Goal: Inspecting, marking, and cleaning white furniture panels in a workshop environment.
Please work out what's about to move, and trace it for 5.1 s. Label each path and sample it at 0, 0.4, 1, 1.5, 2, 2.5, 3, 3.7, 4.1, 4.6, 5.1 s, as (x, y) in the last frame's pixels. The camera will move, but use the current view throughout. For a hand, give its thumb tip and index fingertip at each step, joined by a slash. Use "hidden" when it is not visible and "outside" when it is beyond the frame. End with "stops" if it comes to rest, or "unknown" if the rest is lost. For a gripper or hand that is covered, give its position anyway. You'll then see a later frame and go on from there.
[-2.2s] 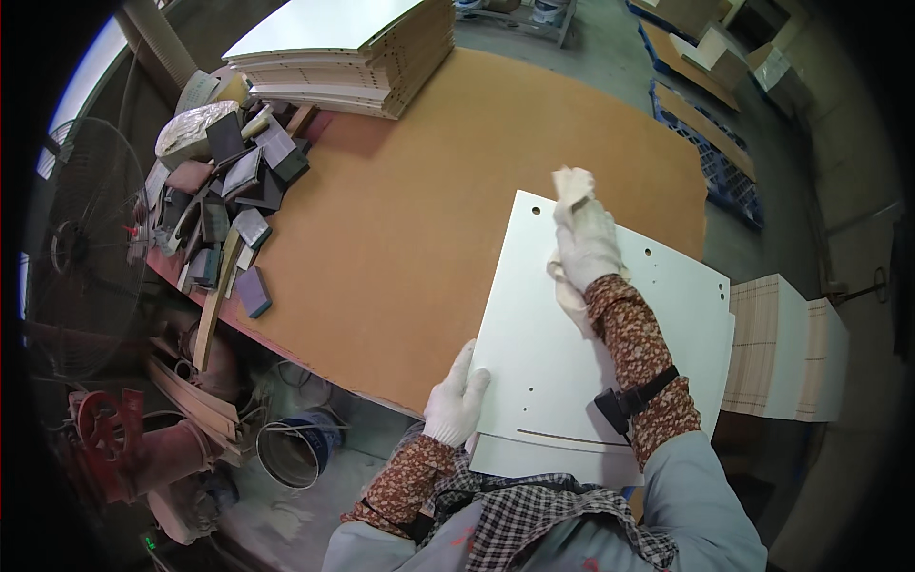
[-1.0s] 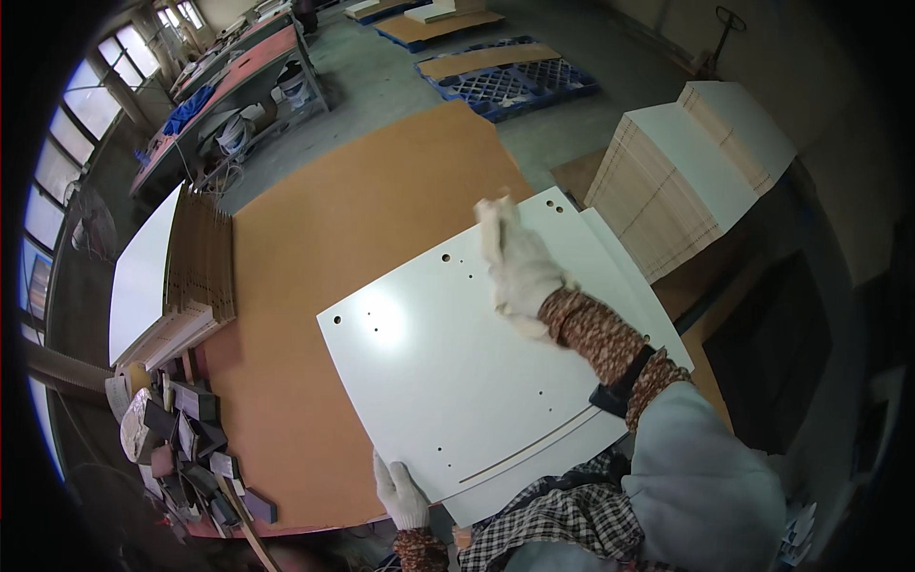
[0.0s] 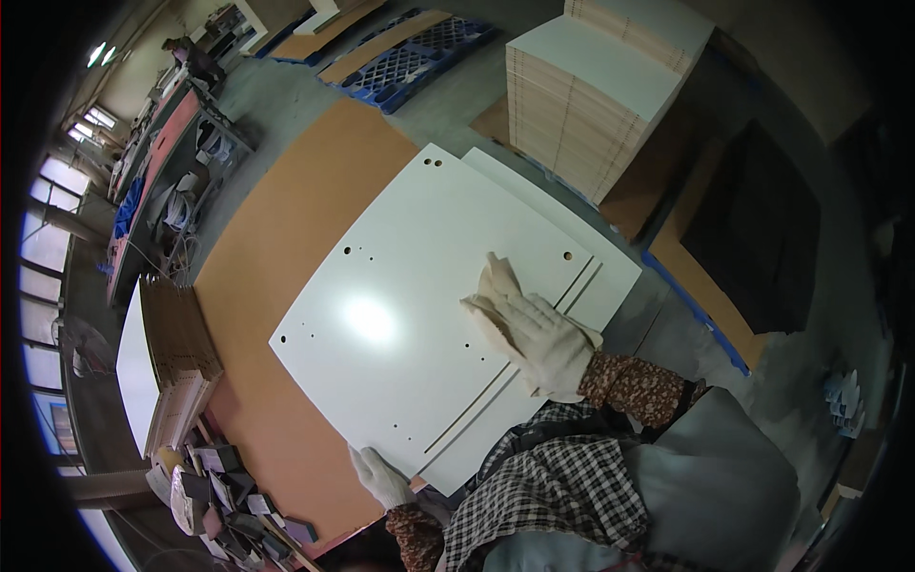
cream wiping cloth: (500, 303) (514, 293) (566, 257) (454, 328) (389, 392) (453, 343) (589, 330) (533, 214) (439, 116) (425, 177) (452, 195)
white drilled furniture panel: (426, 307) (423, 307) (426, 307) (423, 309) (418, 310) (422, 314) (423, 314) (367, 282) (307, 236) (307, 214) (336, 221)
left hand: (361, 450)/(352, 436) (356, 451)/(347, 438) (364, 450)/(357, 438) (364, 451)/(357, 440) (361, 471)/(387, 432) (387, 448)/(372, 435) (381, 449)/(362, 440) (242, 423)/(266, 414) (192, 334)/(210, 335) (242, 293)/(244, 301) (312, 324)/(301, 335)
right hand: (517, 371)/(508, 318) (532, 342)/(521, 292) (556, 283)/(559, 239) (482, 376)/(454, 334) (413, 403)/(374, 379) (400, 316)/(390, 294) (588, 260)/(596, 249) (531, 100)/(522, 113) (428, 40)/(421, 59) (418, 115)/(414, 127) (431, 160)/(440, 160)

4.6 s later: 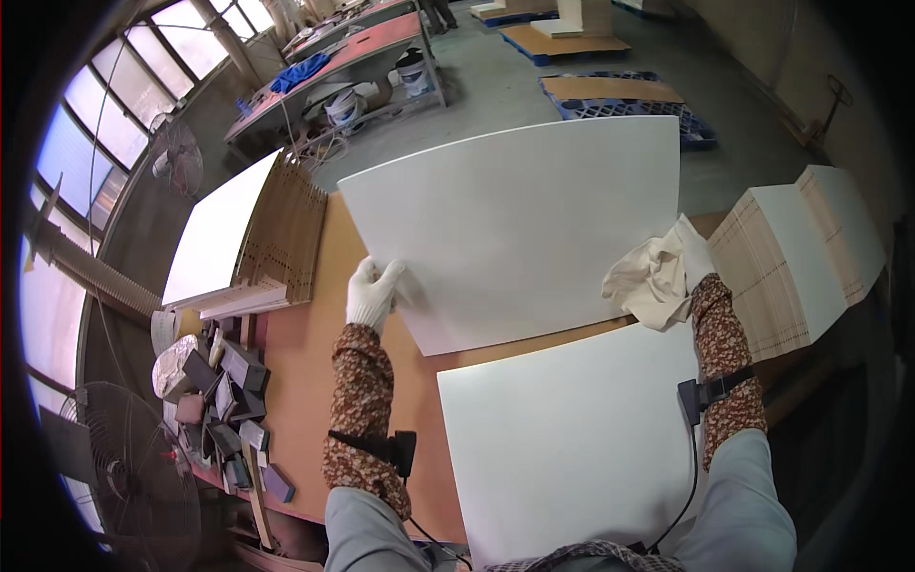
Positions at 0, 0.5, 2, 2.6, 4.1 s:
cream wiping cloth: (649, 280) (645, 302) (713, 487) hidden (666, 527)
white drilled furniture panel: (522, 229) (531, 247) stops
left hand: (410, 262)/(403, 267) (448, 329)/(428, 329) (451, 349)/(457, 349) (462, 341)/(470, 350) (379, 374)/(403, 371)
right hand: (682, 222)/(667, 226) (651, 259)/(655, 262) (746, 421)/(727, 422) (731, 427)/(720, 418) (711, 467)/(709, 447)

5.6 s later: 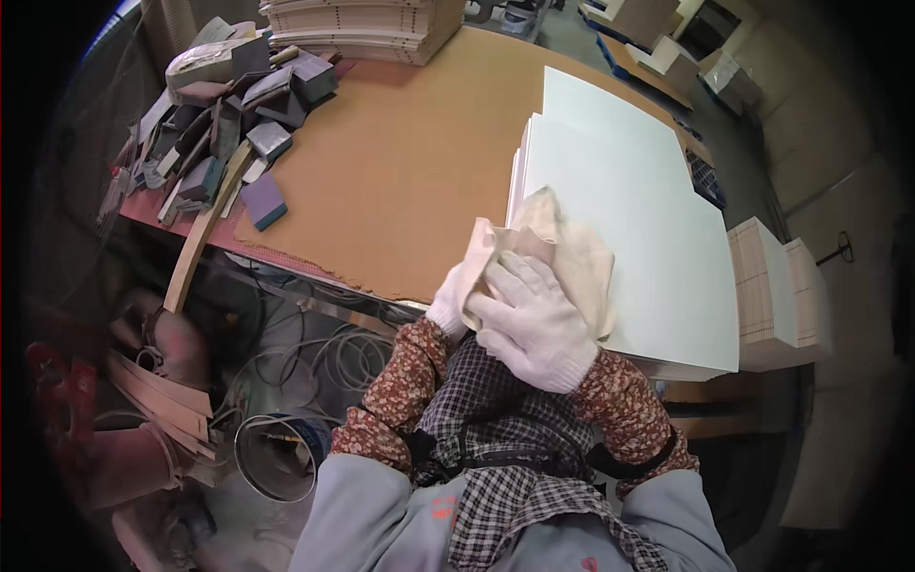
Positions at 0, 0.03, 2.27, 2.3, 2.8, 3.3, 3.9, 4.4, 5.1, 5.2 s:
cream wiping cloth: (555, 257) (555, 251) (725, 285) (730, 294) (738, 339) (778, 345) (721, 304) (730, 311) (686, 274) (615, 266)
white drilled furniture panel: (636, 250) (636, 250) (610, 257) (611, 260) (625, 267) (621, 270) (599, 268) (612, 257) (617, 250) (614, 248)
left hand: (481, 252)/(498, 247) (484, 255)/(499, 248) (488, 276)/(475, 254) (480, 274)/(469, 253) (479, 262)/(476, 254) (452, 252)/(456, 252) (434, 267)/(442, 267) (527, 286)/(508, 245) (528, 283)/(511, 240) (519, 284)/(504, 241)
right hand: (496, 330)/(483, 296) (505, 326)/(492, 291) (706, 287)/(700, 274) (706, 299)/(701, 286) (715, 355)/(713, 344) (807, 363)/(806, 352) (712, 330)/(735, 296) (722, 321)/(737, 305) (682, 301)/(696, 263) (623, 313)/(628, 257)

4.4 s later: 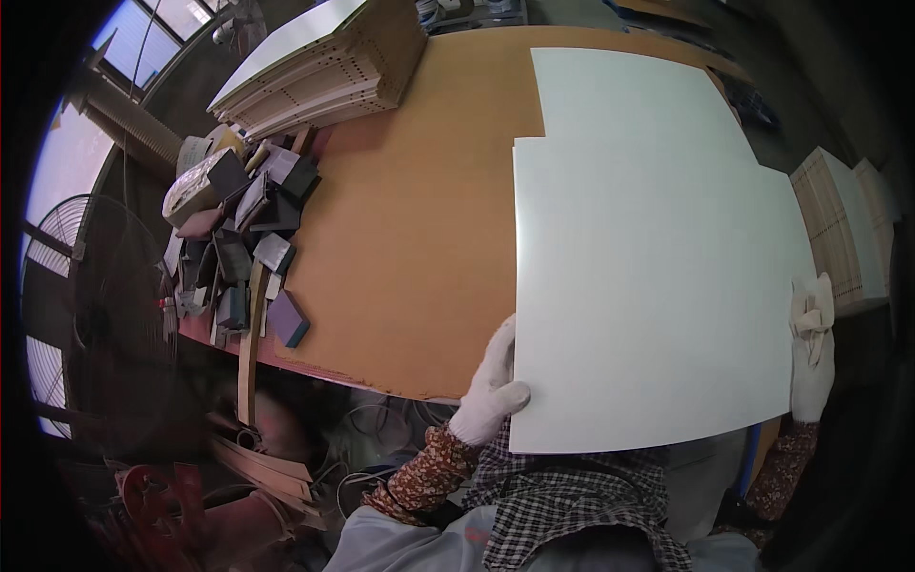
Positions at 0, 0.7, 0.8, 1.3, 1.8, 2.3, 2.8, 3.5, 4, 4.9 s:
cream wiping cloth: (811, 317) (747, 306) (649, 328) (532, 171) (772, 163) (721, 302) (597, 347) (815, 342) (814, 356) (792, 446)
white drilled furniture panel: (658, 293) (661, 289) (655, 288) (663, 304) (654, 294) (637, 290) (662, 286) (649, 272) (698, 291) (689, 346)
left hand: (533, 387)/(528, 315) (535, 382)/(531, 309) (527, 383)/(525, 311) (529, 388)/(533, 323) (516, 386)/(516, 326) (517, 361)/(516, 323) (447, 342)/(487, 323) (469, 192)/(458, 169) (495, 164)/(488, 146) (485, 405)/(490, 376)
right hand: (801, 335)/(819, 306) (744, 345)/(760, 287) (662, 383)/(664, 316) (562, 208)/(554, 178) (775, 171)/(778, 175) (727, 348)/(725, 295) (594, 403)/(617, 356) (803, 368)/(817, 348) (802, 385)/(810, 383) (791, 461)/(791, 453)

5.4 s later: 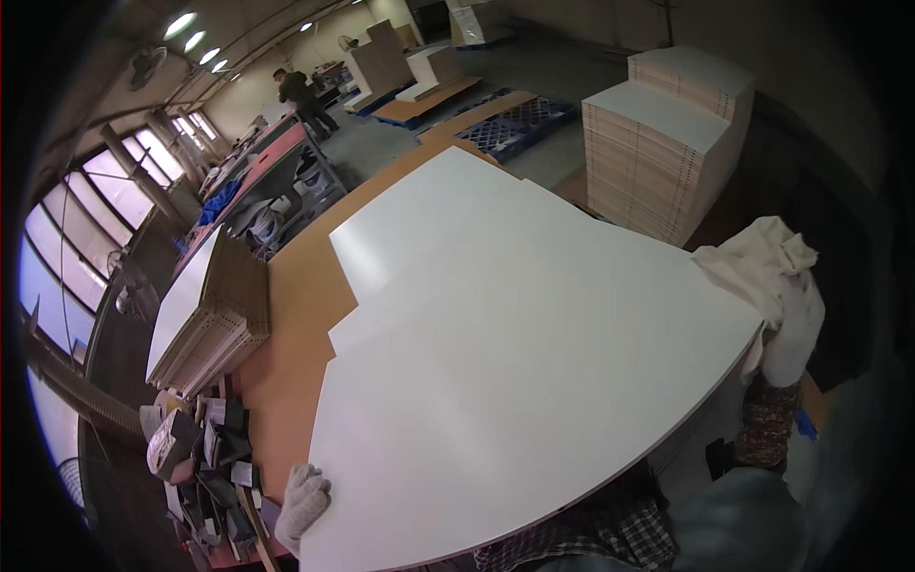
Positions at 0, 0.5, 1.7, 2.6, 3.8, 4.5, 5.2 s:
cream wiping cloth: (758, 272) (716, 98) (684, 190) (389, 421) (514, 293) (361, 299) (369, 290)
white drilled furniture panel: (515, 386) (370, 237) (436, 346) (464, 319) (456, 348) (442, 346) (463, 354)
left hand: (333, 511)/(319, 502) (150, 395)/(162, 374) (353, 409)/(359, 401) (379, 455)/(399, 430) (379, 468)/(387, 436) stops
right hand: (792, 277)/(783, 257) (741, 80)/(718, 59) (693, 189)/(681, 171) (403, 488)/(378, 455) (516, 342)/(499, 292) (354, 333)/(349, 320) (356, 337)/(351, 329)

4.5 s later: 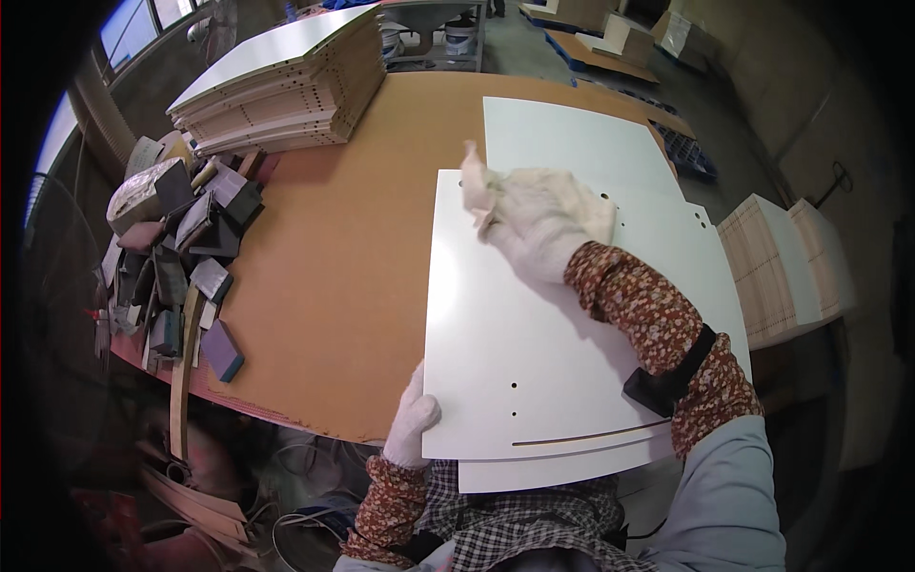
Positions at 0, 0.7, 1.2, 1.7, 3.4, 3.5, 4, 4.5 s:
cream wiping cloth: (532, 200) (551, 200) (710, 219) (749, 344) (799, 357) (796, 343) (728, 296) (715, 301)
white drilled furniture panel: (579, 315) (578, 332) (590, 320) (586, 321) (692, 267) (705, 236) (615, 128) (576, 204)
left hand: (430, 398)/(436, 354) (422, 399)/(427, 350) (431, 397)/(437, 345) (436, 403)/(437, 343) (210, 222)/(265, 185) (213, 155)/(273, 136) (427, 146)/(420, 146) (441, 190)/(426, 210)
right hand: (496, 227)/(494, 208) (499, 235)/(497, 222) (700, 228)/(694, 218) (741, 368)/(746, 352) (859, 349)/(857, 324) (860, 328)/(857, 304) (740, 266)/(742, 261) (713, 286)/(719, 282)

